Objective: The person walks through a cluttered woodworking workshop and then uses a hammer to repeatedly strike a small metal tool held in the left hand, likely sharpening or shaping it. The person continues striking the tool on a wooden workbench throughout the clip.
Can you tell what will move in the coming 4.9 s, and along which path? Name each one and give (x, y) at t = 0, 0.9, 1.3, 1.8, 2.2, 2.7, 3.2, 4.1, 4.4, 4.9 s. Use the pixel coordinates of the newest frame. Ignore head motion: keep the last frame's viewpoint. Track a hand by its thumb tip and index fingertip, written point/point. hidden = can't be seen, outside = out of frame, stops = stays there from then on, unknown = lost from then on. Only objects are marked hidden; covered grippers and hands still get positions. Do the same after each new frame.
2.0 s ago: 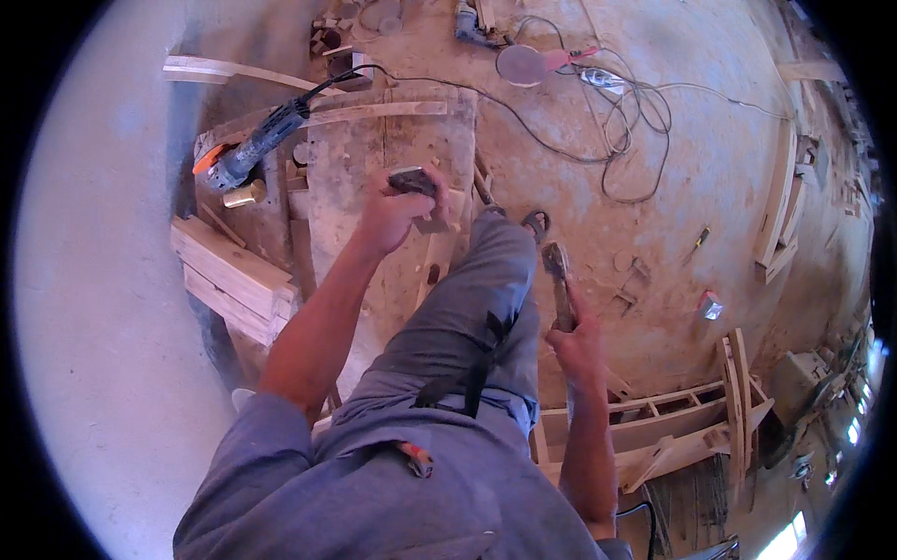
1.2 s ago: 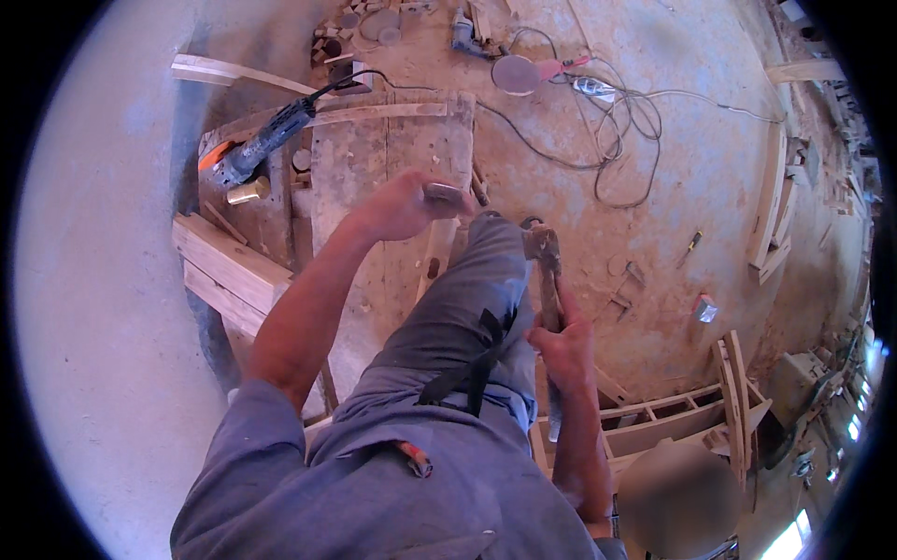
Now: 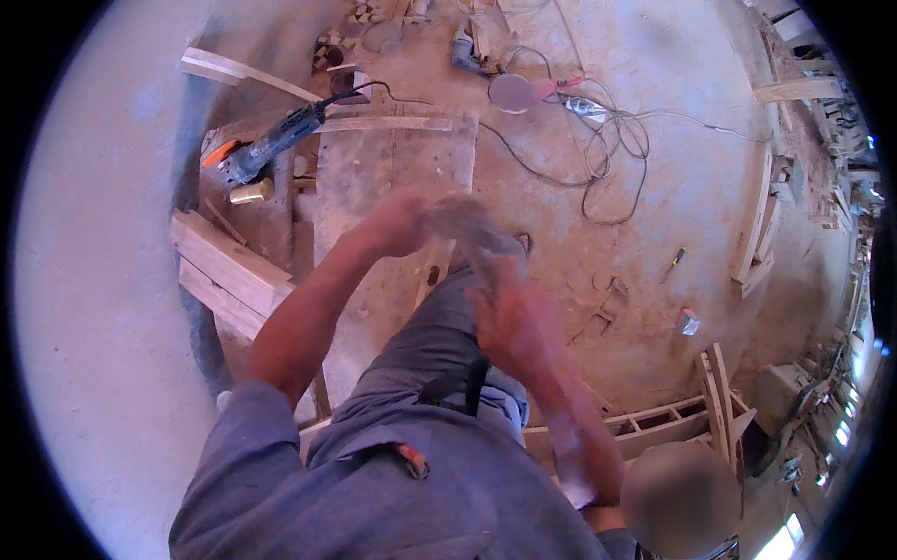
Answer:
hatchet with wooden handle: (479, 256) (529, 288) (535, 288) (535, 290) (540, 283) (542, 283) (546, 285) (531, 296) (530, 296) (540, 291)
flat metal chisel blade: (437, 214) (461, 202) (462, 213) (459, 206) (447, 206) (442, 206) (464, 220) (454, 186) (475, 202) (487, 204)
left hand: (435, 229)/(447, 219) (461, 217)/(459, 207) (456, 230)/(455, 220) (456, 222)/(459, 214) (454, 222)/(457, 218) (447, 222)/(451, 214) (457, 229)/(461, 222) (462, 203)/(462, 197) (469, 220)/(464, 210) (476, 217)/(472, 212)
right hand: (477, 298)/(494, 270) (508, 318)/(519, 311) (516, 316)/(525, 308) (514, 319)/(524, 313) (517, 313)/(531, 299) (517, 313)/(531, 304) (512, 300)/(531, 290) (511, 321)/(525, 310) (511, 321)/(526, 313) (519, 314)/(531, 309)

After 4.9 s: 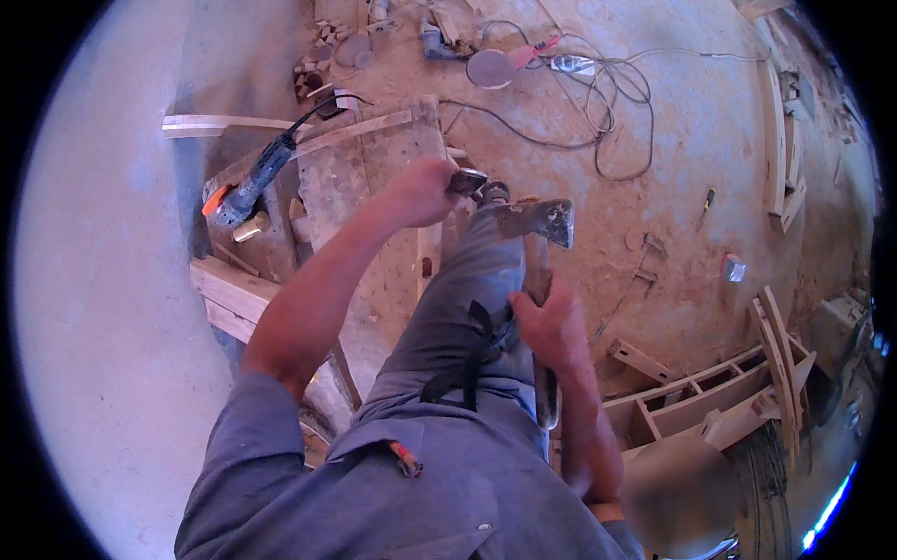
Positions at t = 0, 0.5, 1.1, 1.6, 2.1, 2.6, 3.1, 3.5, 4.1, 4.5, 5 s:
hatchet with wooden handle: (537, 263) (541, 256) (547, 251) (548, 252) (585, 238) (538, 251) (543, 261) (534, 258) (528, 253) (451, 250) (502, 258)
flat metal chisel blade: (465, 183) (456, 172) (446, 174) (448, 177) (435, 176) (421, 175) (407, 174) (420, 195) (416, 211) (402, 199) (387, 188)
left hand: (456, 200)/(453, 196) (452, 194)/(447, 189) (452, 197)/(442, 187) (448, 195)/(440, 190) (464, 223)/(466, 217) (457, 233)/(464, 226) (422, 189)/(429, 183) (430, 211)/(431, 201) (423, 218)/(428, 209) (413, 226)/(428, 212) (387, 195)/(385, 188)
right hand: (517, 293)/(533, 285) (519, 284)/(536, 273) (525, 281)/(539, 275) (525, 284)/(539, 275) (541, 266)/(556, 255) (512, 282)/(524, 259) (521, 294)/(530, 289) (516, 294)/(526, 285) (508, 289)/(526, 274) (473, 288)/(476, 268) (489, 292)/(502, 268)

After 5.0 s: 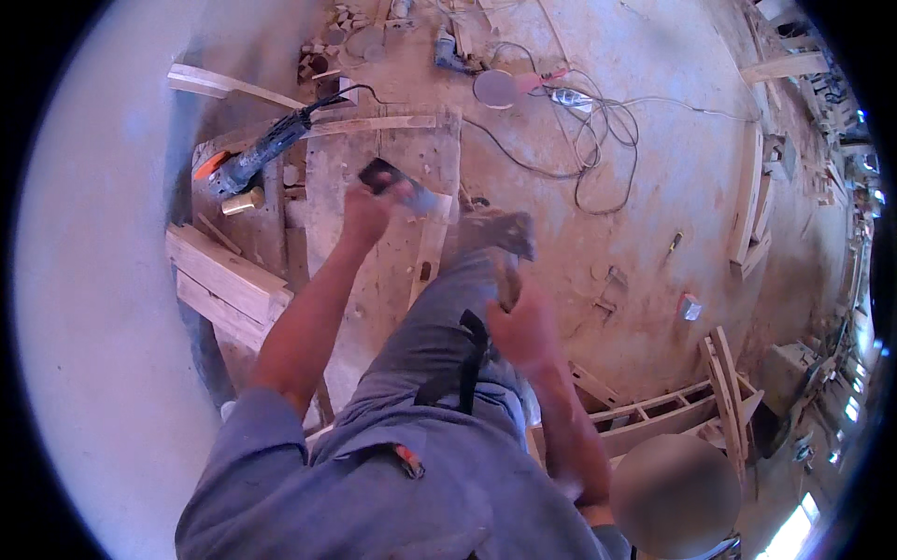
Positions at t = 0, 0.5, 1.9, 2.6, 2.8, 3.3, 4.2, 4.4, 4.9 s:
hatchet with wooden handle: (506, 272) (528, 306) (543, 185) (522, 165) (510, 172) (523, 245) (574, 278) (571, 273) (543, 261)
flat metal chisel blade: (395, 186) (419, 173) (461, 181) (464, 180) (463, 185) (396, 227) (418, 257) (427, 257) (407, 253)
left hand: (394, 193)/(394, 186) (426, 177)/(422, 169) (465, 193)/(460, 185) (466, 197)/(458, 192) (460, 206)/(454, 198) (412, 243)/(401, 225) (432, 261)/(411, 249) (437, 261)/(413, 243) (410, 254)/(400, 244)
right hand: (492, 302)/(504, 281) (509, 336)/(523, 328) (546, 223)/(551, 163) (545, 206)/(519, 154) (538, 210)/(518, 160) (531, 276)/(526, 232) (583, 305)/(576, 263) (579, 301)/(570, 260) (551, 288)/(541, 243)

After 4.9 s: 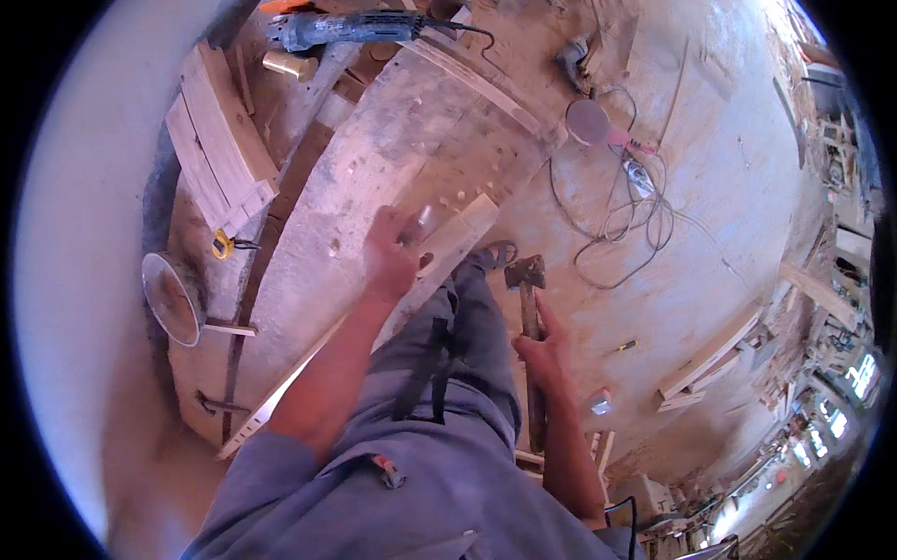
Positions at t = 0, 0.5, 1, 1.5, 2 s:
hatchet with wooden handle: (530, 315) (552, 303) (547, 319) (583, 263) (529, 226)
flat metal chisel blade: (416, 227) (443, 157) (461, 169) (448, 187) (436, 184)
left hand: (419, 229)/(416, 214) (474, 171)/(462, 158) (487, 193)/(481, 182) (467, 206)/(468, 197) (464, 193)/(465, 182)
right hand: (522, 344)/(538, 297) (520, 320)/(529, 314) (517, 335)/(524, 334) (543, 288)/(557, 268) (515, 267)/(535, 254)

